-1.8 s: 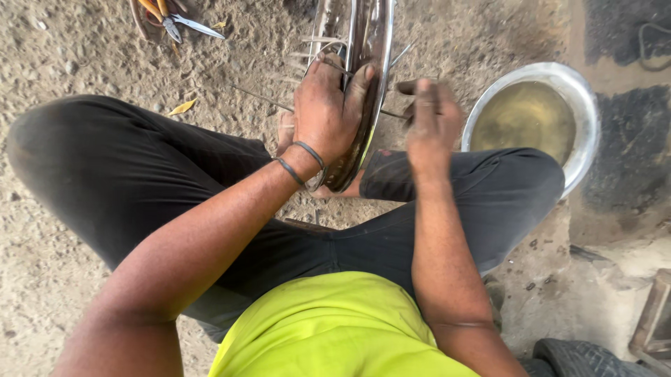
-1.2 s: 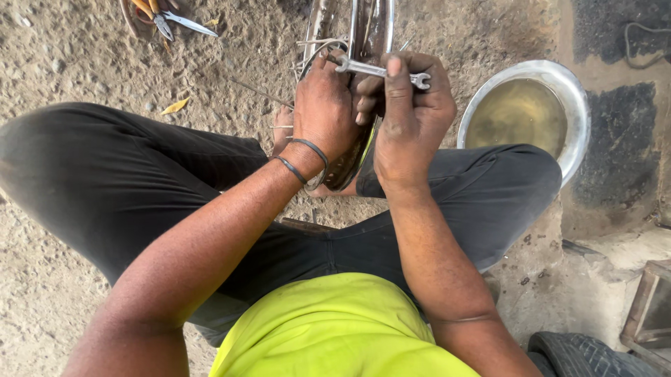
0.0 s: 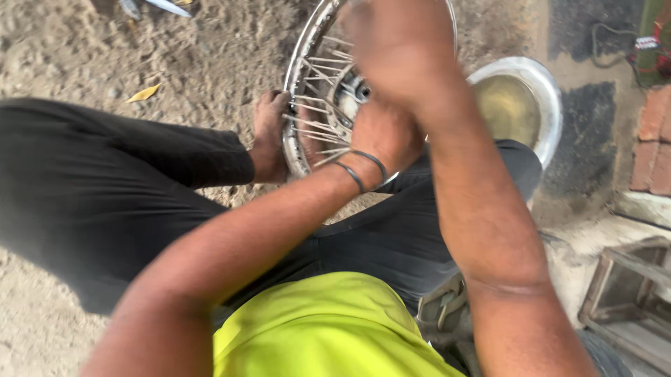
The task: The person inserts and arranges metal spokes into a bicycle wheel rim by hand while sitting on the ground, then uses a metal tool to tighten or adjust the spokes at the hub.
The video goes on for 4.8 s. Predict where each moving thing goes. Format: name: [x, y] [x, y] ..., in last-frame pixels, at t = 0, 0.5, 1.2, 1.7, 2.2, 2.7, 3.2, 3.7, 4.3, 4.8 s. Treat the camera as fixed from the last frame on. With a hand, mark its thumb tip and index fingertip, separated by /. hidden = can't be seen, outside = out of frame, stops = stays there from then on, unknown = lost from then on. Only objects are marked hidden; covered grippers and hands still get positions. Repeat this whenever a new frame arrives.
metal wheel rim with hub and spokes: [362, 84] [370, 99] [326, 74] [305, 55] [307, 58] [314, 97] [311, 88] [342, 91] [337, 83] [333, 93]
small silver open-end wrench: hidden hidden [379, 70] [371, 97] [362, 126] [352, 157] hidden hidden hidden hidden
left hand: [421, 118]/[416, 100] [420, 103]/[401, 100] [341, 66]/[330, 48] [312, 10]/outside [304, 50]/outside [300, 59]/[294, 36] [292, 44]/[288, 24] [346, 57]/[338, 61] [332, 95]/[318, 96] [317, 80]/[305, 84]
right hand: outside [473, 105]/[474, 98] [357, 77]/[369, 66] [337, 81]/[340, 83] [305, 125]/[312, 119] [329, 159]/[330, 164] [327, 160]/[340, 164] [361, 105]/[359, 111] [354, 112]/[348, 121] [349, 117]/[344, 121]

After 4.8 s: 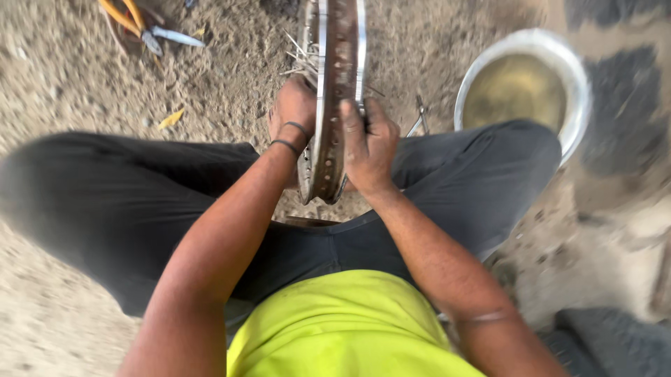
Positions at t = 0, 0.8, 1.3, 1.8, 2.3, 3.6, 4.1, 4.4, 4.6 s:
metal wheel rim with hub and spokes: [335, 89] [299, 106] [302, 116] [303, 109] [304, 101] [315, 89] [306, 90] stops
small silver open-end wrench: hidden hidden [555, 243] [462, 208] [374, 95] [349, 35] [340, 17] hidden hidden
left hand: [322, 81]/[312, 87] [294, 37]/[291, 50] [293, 46]/[293, 53] unknown
right hand: [346, 106]/[344, 112] [312, 129]/[316, 142] [633, 273]/[541, 237] [513, 200]/[457, 185] [388, 89]/[369, 92] outside [335, 17]/[343, 5] [329, 100]/[340, 91] [326, 106]/[332, 89]

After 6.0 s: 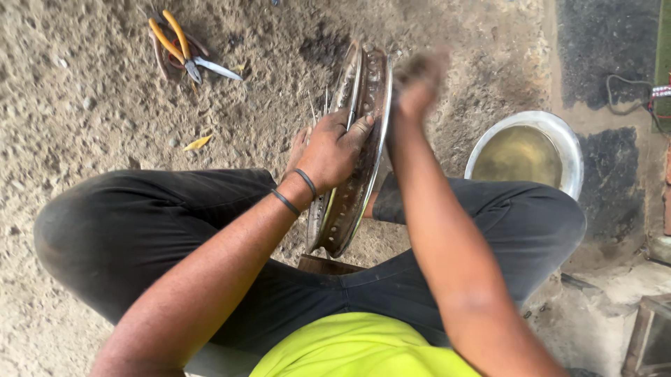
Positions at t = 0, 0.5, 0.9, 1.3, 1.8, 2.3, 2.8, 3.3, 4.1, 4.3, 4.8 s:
metal wheel rim with hub and spokes: [354, 149] [350, 150] [348, 149] [350, 147] [344, 140] [348, 150] stops
small silver open-end wrench: hidden [398, 98] [391, 123] [385, 144] [392, 117] [397, 91] [392, 116] [386, 142] [391, 136] [392, 135] [394, 131]
left hand: [370, 112]/[363, 125] [362, 113]/[359, 133] [357, 118]/[362, 130] [348, 132]/[353, 137] [343, 129]/[346, 135] [351, 126]/[355, 130] stops
right hand: [447, 46]/[418, 63] [389, 101]/[402, 92] [372, 159]/[384, 153] [390, 127]/[402, 120] [404, 21]/[386, 33] [394, 83]/[399, 74] [384, 148]/[393, 145] [395, 144]/[403, 140] [370, 157]/[381, 153] [390, 144]/[396, 140] [438, 97]/[409, 102]

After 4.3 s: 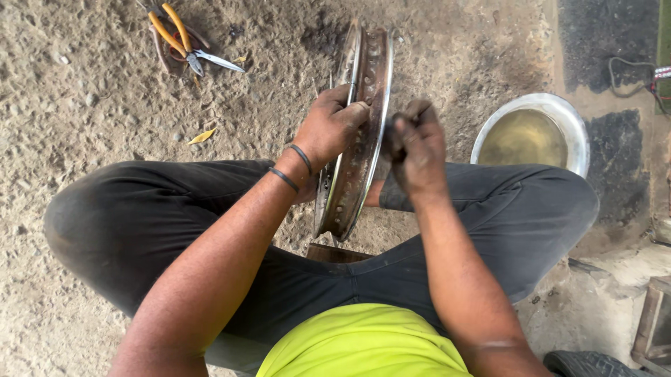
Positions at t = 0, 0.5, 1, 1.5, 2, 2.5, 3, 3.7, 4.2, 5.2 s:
left hand: [361, 108]/[367, 109] [361, 108]/[366, 109] [360, 108]/[364, 109] [358, 110]/[363, 100] [359, 109]/[343, 50] [360, 156]/[335, 158] [349, 168]/[343, 150] [352, 140]/[345, 123] [324, 93]/[339, 53] [346, 157]/[352, 142]
right hand: [399, 124]/[405, 120] [446, 74]/[417, 82] [381, 60]/[388, 49] [384, 69]/[385, 56] [363, 77]/[351, 75] [382, 105]/[373, 101] [352, 150]/[341, 141] [370, 63]/[366, 54] [351, 74]/[336, 80] [358, 157]/[347, 140]

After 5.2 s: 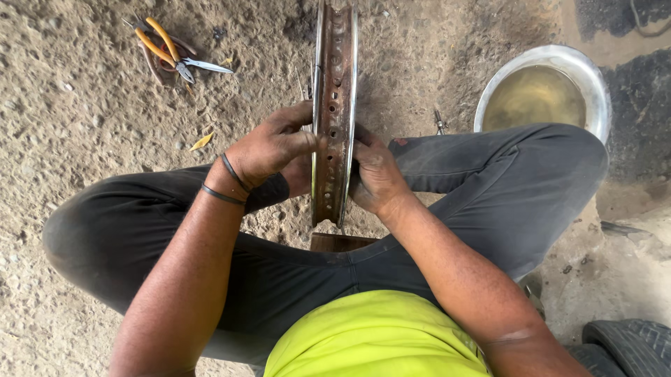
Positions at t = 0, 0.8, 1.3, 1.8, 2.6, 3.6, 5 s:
metal wheel rim with hub and spokes: [334, 115] [336, 113] [334, 116] [333, 116] [321, 115] [330, 116] [331, 117]
left hand: [327, 139]/[333, 124] [327, 124]/[312, 55] [324, 126]/[303, 67] [327, 135]/[332, 121] [322, 78]/[325, 89] [333, 80]/[338, 86] [332, 78]/[321, 60]
right hand: [341, 138]/[330, 123] [349, 39]/[326, 40] [342, 75]/[335, 77] [358, 128]/[342, 113] [355, 97]/[354, 95] [366, 84]/[372, 81] [363, 58]/[349, 59]

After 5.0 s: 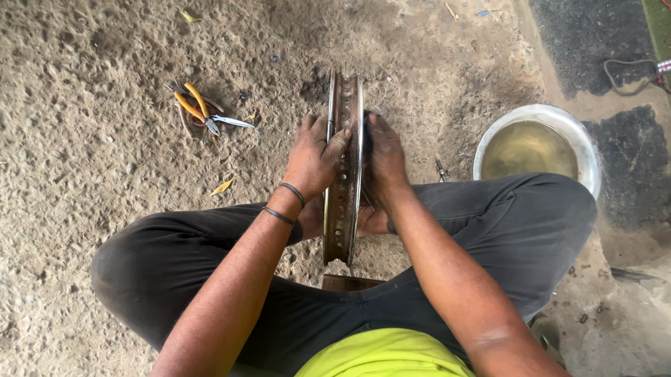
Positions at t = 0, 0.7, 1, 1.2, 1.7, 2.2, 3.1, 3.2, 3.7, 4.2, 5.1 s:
small silver open-end wrench: hidden hidden hidden hidden [386, 126] [386, 140] [384, 165] [386, 139] hidden hidden hidden
left hand: [346, 135]/[335, 120] [338, 148]/[313, 153] [343, 163]/[332, 163] [345, 161]/[337, 159] [347, 161]/[336, 122] [350, 154]/[325, 103] [349, 157]/[335, 163] [349, 155]/[330, 159] [318, 126]/[316, 104] [321, 165]/[322, 162] [329, 147]/[338, 126]
right hand: [372, 119]/[359, 119] [363, 164]/[358, 160] [338, 184]/[325, 187] [348, 182]/[339, 177] [397, 120]/[397, 120] [354, 100]/[333, 104] [381, 172]/[384, 159] [392, 137]/[394, 128] [332, 99]/[316, 107] [362, 171]/[343, 174] [376, 88]/[375, 91]

